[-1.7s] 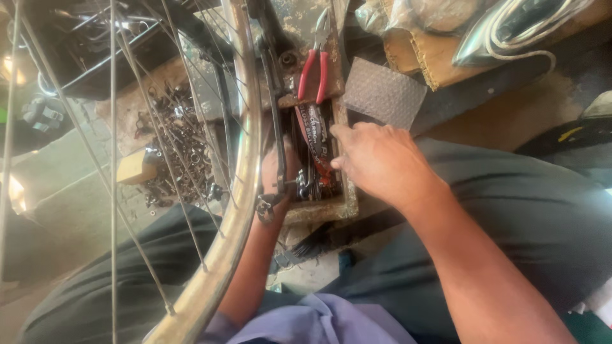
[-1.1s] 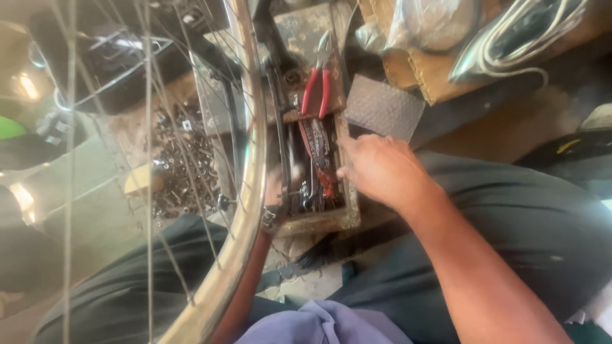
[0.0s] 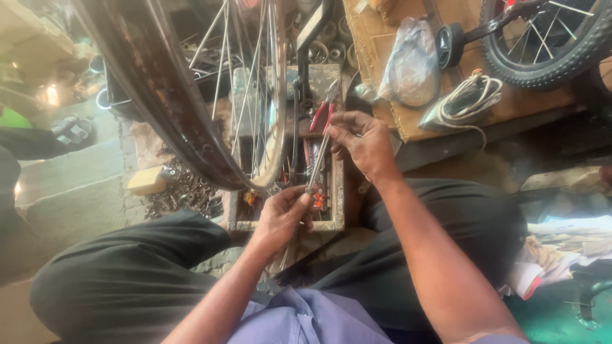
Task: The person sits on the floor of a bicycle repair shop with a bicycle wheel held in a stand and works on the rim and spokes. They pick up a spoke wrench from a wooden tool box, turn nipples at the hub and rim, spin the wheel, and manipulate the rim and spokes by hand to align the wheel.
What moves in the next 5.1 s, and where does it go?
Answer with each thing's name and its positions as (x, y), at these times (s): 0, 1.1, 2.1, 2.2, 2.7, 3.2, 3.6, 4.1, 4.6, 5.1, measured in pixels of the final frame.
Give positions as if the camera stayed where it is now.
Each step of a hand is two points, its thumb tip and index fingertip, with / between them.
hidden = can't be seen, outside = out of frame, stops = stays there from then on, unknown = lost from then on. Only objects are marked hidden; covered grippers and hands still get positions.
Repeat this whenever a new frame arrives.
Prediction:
spoked bicycle wheel: (206, 67) (206, 67) (206, 67) (206, 67) outside outside stops
bunch of loose metal spokes: (310, 189) (301, 196) (282, 226) (283, 227) (274, 223) (260, 214) (250, 207) stops
single metal spoke: hidden (352, 107) (281, 94) (288, 87) (327, 50) (370, 9) (355, 48) (357, 39) (355, 50) (242, 126)
left hand: (308, 196)/(314, 190) (303, 203)/(298, 201) (281, 230)/(282, 228) (283, 231)/(284, 228) (275, 228)/(274, 225) (262, 196)/(259, 192) (235, 150)/(239, 147) (253, 120)/(250, 110) (255, 115)/(246, 109) (198, 78)/(204, 76)
right hand: (330, 132)/(329, 124) (337, 132)/(332, 131) (269, 141)/(263, 114) (262, 143)/(257, 115) (249, 145)/(246, 119) (345, 77)/(338, 57) (341, 86)/(334, 76) (347, 75)/(339, 76) (341, 90)/(331, 92) (276, 150)/(271, 154)

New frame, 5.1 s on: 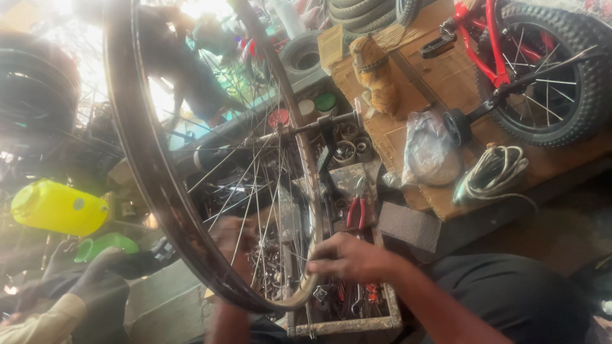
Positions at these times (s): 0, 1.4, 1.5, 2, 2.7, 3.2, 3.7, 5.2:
spoked bicycle wheel: (229, 145) (224, 142) (225, 142) (226, 141) (230, 151) (242, 155) stops
single metal spoke: (282, 248) hidden hidden hidden (290, 147) (320, 145) (298, 222) (279, 232)
left hand: (244, 219)/(250, 212) (177, 133)/(188, 129) (176, 130)/(187, 125) (175, 121)/(191, 116) (239, 138)/(251, 133) (282, 239)/(293, 230) (289, 263)/(289, 245) (280, 204)/(251, 186)
right hand: (313, 267)/(311, 268) (302, 282)/(306, 280) (302, 282)/(307, 280) (303, 280)/(309, 279) (306, 278)/(310, 275) (363, 159)/(366, 158) (323, 243)/(316, 246) (296, 272)/(286, 277)

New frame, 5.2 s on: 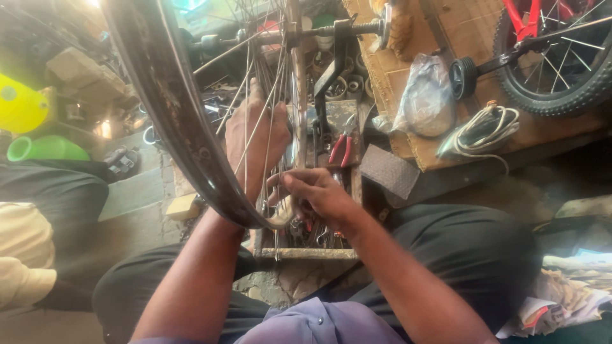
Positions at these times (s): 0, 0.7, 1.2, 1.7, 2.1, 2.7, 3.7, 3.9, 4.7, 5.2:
bunch of loose metal spokes: (277, 239) (277, 239) (277, 239) (277, 239) (217, 229) (160, 240) (152, 236) (128, 245) (101, 259) (116, 270)
single metal spoke: (273, 134) (286, 135) hidden hidden hidden hidden hidden hidden hidden hidden
left hand: (279, 102)/(248, 76) (287, 106)/(259, 99) (276, 178)/(283, 181) (257, 221)/(246, 214) (258, 237)/(252, 228) (214, 223)/(215, 219) (198, 216)/(199, 208) (159, 213)/(174, 206) (126, 211)/(133, 202) (115, 226)/(126, 219)
right hand: (285, 178)/(272, 183) (287, 168)/(285, 184) (290, 165)/(286, 176) (306, 223)/(311, 209) (251, 265)/(259, 255) (244, 252)/(246, 254) (249, 256)/(253, 262) (254, 260)/(258, 267) (254, 266)/(261, 272) (245, 270)/(250, 272)

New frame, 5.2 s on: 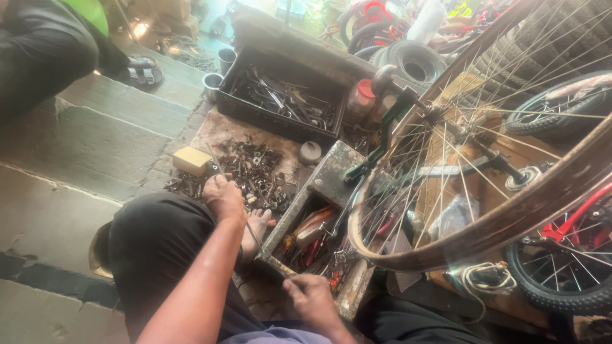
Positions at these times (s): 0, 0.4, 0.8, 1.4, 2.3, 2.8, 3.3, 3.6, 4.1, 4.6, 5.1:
bunch of loose metal spokes: (244, 220) (247, 214) (249, 205) (254, 204) (258, 211) (260, 210) (262, 211) (259, 216) (257, 214) (259, 216) (258, 240)
left hand: (213, 162)/(226, 163) (224, 159)/(237, 160) (235, 163)/(245, 164) (242, 166)/(252, 166) (245, 169)/(254, 170) (248, 169)/(257, 170) (249, 170)/(258, 172) (249, 169)/(258, 171) (247, 170)/(256, 172) (246, 173)/(255, 174) (257, 190)/(267, 192)
right hand: (285, 281)/(284, 285) (289, 290)/(283, 293) (287, 296)/(285, 295) (283, 296)/(281, 297) (285, 301)/(281, 301) (283, 305)/(278, 302) (280, 308)/(278, 308) (280, 311)/(275, 309) (280, 311)/(274, 308) (277, 310)/(275, 309) (300, 307)/(298, 305)

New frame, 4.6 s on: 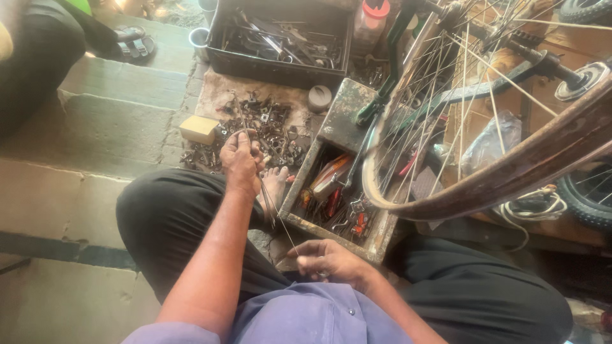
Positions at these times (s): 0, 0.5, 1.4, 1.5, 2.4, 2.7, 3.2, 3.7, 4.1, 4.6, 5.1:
spoked bicycle wheel: (488, 67) (488, 67) (488, 67) (488, 67) (462, 79) (462, 79) (461, 81) (468, 78) (472, 77) (499, 57) (513, 50)
bunch of loose metal spokes: (260, 177) (263, 201) (344, 208) (334, 223) stops
left hand: (244, 133)/(252, 132) (257, 149)/(269, 149) (364, 164)/(356, 164) (404, 170)/(389, 175) (411, 171)/(396, 178) (412, 170)/(395, 177) (411, 169)/(393, 177) (402, 182)/(392, 177) (397, 187)/(390, 178) (400, 193)/(394, 176) (404, 194)/(395, 182)
right hand: (299, 264)/(298, 263) (322, 258)/(321, 256) (342, 254)/(337, 248) (352, 241)/(347, 234) (373, 204)/(370, 197) (374, 204)/(371, 197) (375, 206)/(374, 197) (375, 207)/(373, 200) (377, 206)/(374, 203) (379, 203)/(376, 195) (380, 206)/(380, 198)

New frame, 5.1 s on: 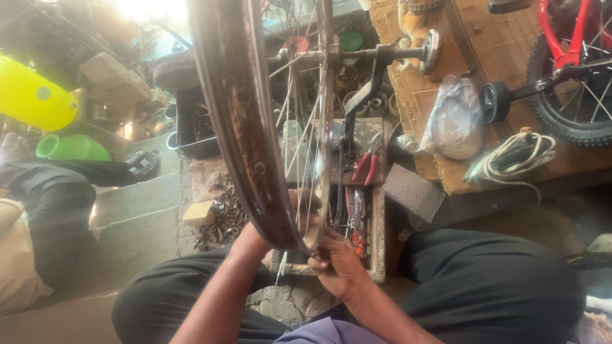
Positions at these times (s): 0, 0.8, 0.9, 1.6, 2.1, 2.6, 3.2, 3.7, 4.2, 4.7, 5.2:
spoked bicycle wheel: (270, 91) (274, 95) (271, 90) (289, 88) (287, 92) (266, 125) (265, 134) (266, 134) (268, 134) (269, 136) (265, 140)
ring-shaped metal spoke wrench: hidden hidden hidden (348, 218) (339, 194) (335, 204) (332, 206) (331, 207) (334, 203) (350, 203) (317, 209)
left hand: (321, 217)/(315, 207) (321, 220)/(315, 210) (322, 223)/(320, 211) (317, 224)/(313, 211) (315, 227)/(314, 219) (320, 220)/(319, 205) (320, 221)/(321, 207) (320, 216)/(313, 195) (318, 217)/(313, 201) (315, 220)/(314, 200) (309, 215)/(304, 192)
right hand: (318, 233)/(316, 225) (317, 234)/(315, 227) (317, 235)/(313, 229) (350, 223)/(343, 207) (347, 196)/(341, 182) (341, 209)/(336, 194) (339, 210)/(335, 196) (338, 211)/(334, 196) (343, 204)/(337, 191) (347, 201)/(337, 189) (322, 212)/(318, 198)

